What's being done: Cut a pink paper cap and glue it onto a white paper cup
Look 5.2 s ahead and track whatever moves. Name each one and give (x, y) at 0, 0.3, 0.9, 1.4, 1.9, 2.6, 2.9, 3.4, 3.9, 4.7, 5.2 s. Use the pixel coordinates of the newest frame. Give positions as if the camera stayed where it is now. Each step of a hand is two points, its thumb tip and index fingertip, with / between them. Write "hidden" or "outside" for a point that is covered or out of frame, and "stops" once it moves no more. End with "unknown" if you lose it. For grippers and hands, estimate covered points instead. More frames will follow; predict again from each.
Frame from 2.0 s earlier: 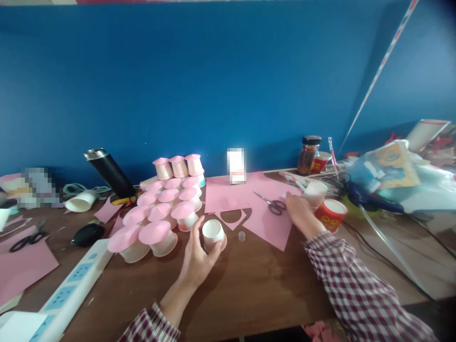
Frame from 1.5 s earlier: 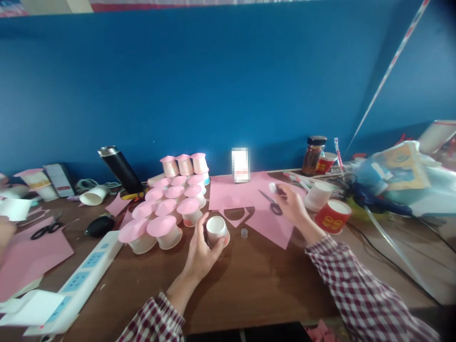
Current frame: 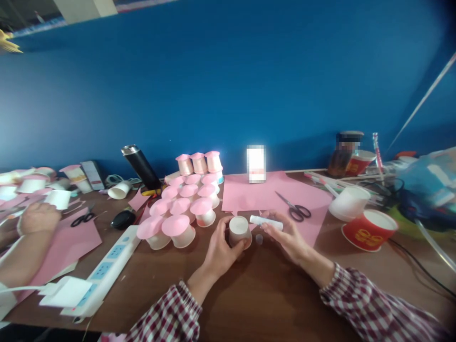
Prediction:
white glue tube: (266, 223) (266, 226) (264, 231) (265, 229) (264, 233) (265, 234) (270, 231) (267, 225) stops
right hand: (264, 224)/(263, 218) (261, 228)/(260, 222) (259, 235)/(257, 227) (261, 232)/(258, 224) (261, 237)/(257, 230) (261, 237)/(256, 231) (264, 234)/(262, 228) (262, 229)/(261, 221) (259, 233)/(261, 226) (262, 226)/(263, 224) (260, 228)/(260, 224)

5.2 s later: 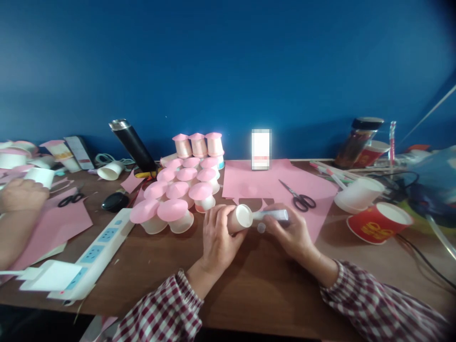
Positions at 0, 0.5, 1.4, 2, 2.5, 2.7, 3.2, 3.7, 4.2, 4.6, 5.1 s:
white paper cup: (239, 219) (238, 218) (240, 219) (239, 218) (238, 218) (238, 217) (239, 220) (241, 222) (241, 225) (242, 231) (242, 231)
white glue tube: (271, 216) (274, 213) (270, 216) (269, 218) (280, 202) (284, 196) (278, 201) (306, 192) (310, 193) (314, 197) (314, 197)
left hand: (243, 223)/(236, 208) (247, 223)/(234, 207) (250, 225)/(235, 210) (247, 226)/(235, 210) (247, 223)/(232, 205) (246, 223)/(234, 203) (245, 225)/(233, 202) (245, 228)/(233, 201) (252, 234)/(233, 201) (225, 220)/(224, 198) (221, 216)/(223, 199)
right hand: (266, 217)/(266, 213) (270, 214)/(270, 211) (266, 219)/(266, 212) (264, 221)/(263, 215) (278, 201)/(278, 197) (281, 197)/(281, 191) (279, 202)/(278, 200) (305, 192)/(308, 188) (308, 192)/(316, 184) (258, 194)/(261, 184) (249, 190)/(253, 189)

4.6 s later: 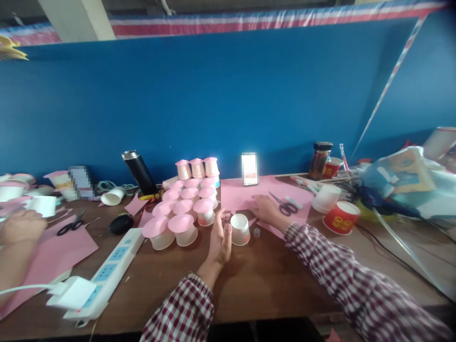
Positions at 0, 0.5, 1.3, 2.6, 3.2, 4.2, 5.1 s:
pink paper cap: hidden hidden (249, 197) (242, 220) stops
left hand: (228, 224)/(225, 208) (224, 221)/(224, 209) (226, 220)/(228, 212) (241, 214)/(232, 211) (241, 217)/(232, 216) (241, 217)/(235, 218) (234, 216)/(233, 229)
right hand: (252, 205)/(253, 196) (244, 202)/(247, 202) (250, 203)/(248, 191) (245, 210)/(244, 200) (245, 213)/(244, 201) (245, 214)/(245, 203) (245, 221)/(243, 205)

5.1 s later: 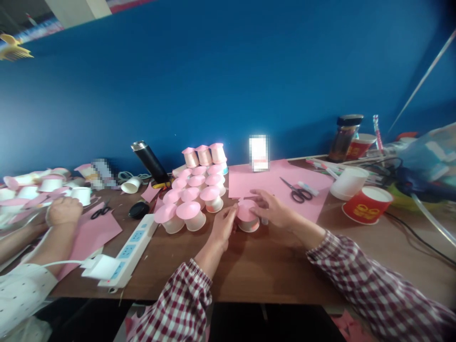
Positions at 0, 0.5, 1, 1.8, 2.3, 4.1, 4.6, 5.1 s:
white paper cup: (249, 222) (249, 222) (249, 222) (249, 222) (249, 222) hidden hidden (182, 166)
pink paper cap: (247, 210) (247, 210) (247, 210) (247, 210) (246, 211) hidden hidden (179, 158)
left hand: (239, 204)/(239, 217) (239, 204)/(240, 216) (239, 204)/(239, 217) (238, 205)/(239, 218) (238, 222)/(229, 203) unknown
right hand: (250, 209)/(249, 192) (250, 211)/(249, 192) (250, 211)/(248, 192) (250, 218)/(250, 191) (254, 225)/(248, 193) (244, 224)/(239, 201) (244, 227)/(238, 206) (244, 225)/(237, 204)

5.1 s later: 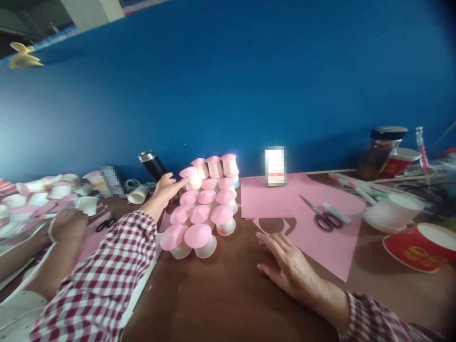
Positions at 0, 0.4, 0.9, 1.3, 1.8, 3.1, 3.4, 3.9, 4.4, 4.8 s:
stack of white paper cups: (393, 213) (393, 213) (393, 213) (393, 213) (390, 211) (294, 227) (290, 229) (290, 228) (296, 221) (295, 224)
left hand: (189, 177)/(172, 171) (243, 193)/(232, 175) (280, 235)/(274, 220) (285, 240)/(277, 224) (285, 240)/(278, 223) (279, 234)/(278, 227) (270, 232)/(266, 223) (271, 232)/(270, 227) (276, 234)/(273, 228) (286, 238)/(284, 231)
right hand: (264, 261)/(257, 235) (267, 255)/(261, 231) (325, 264)/(317, 243) (429, 247)/outside (396, 210)/(407, 190) (311, 223)/(310, 201) (296, 231)/(290, 209) (289, 244)/(298, 203) (296, 236)/(316, 197) (302, 237)/(311, 200)

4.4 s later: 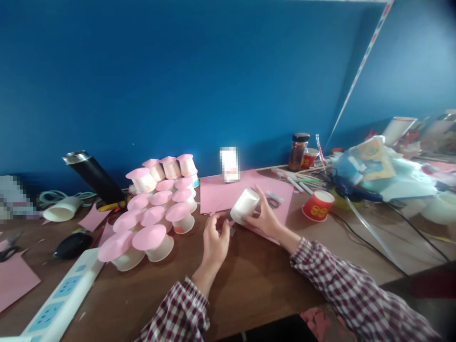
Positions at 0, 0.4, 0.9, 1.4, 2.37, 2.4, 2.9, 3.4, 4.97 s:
stack of white paper cups: (244, 206) (242, 207) (240, 209) (223, 199) (228, 199) (229, 199) (252, 169) (268, 167) (272, 167)
white paper cup: hidden hidden hidden (254, 203) (237, 243) stops
left hand: (228, 219)/(226, 216) (234, 219)/(235, 215) (237, 221)/(237, 220) (215, 212)/(217, 210) (223, 213)/(227, 209) (224, 213)/(228, 210) (219, 211)/(226, 212) (223, 211)/(231, 215) (219, 220)/(220, 214)
right hand: (244, 218)/(258, 185) (245, 215)/(254, 187) (246, 214)/(245, 196) (254, 216)/(255, 190) (229, 217)/(229, 195) (230, 216)/(229, 196) (250, 177)/(256, 172) (265, 173)/(274, 172) (234, 220)/(235, 222)

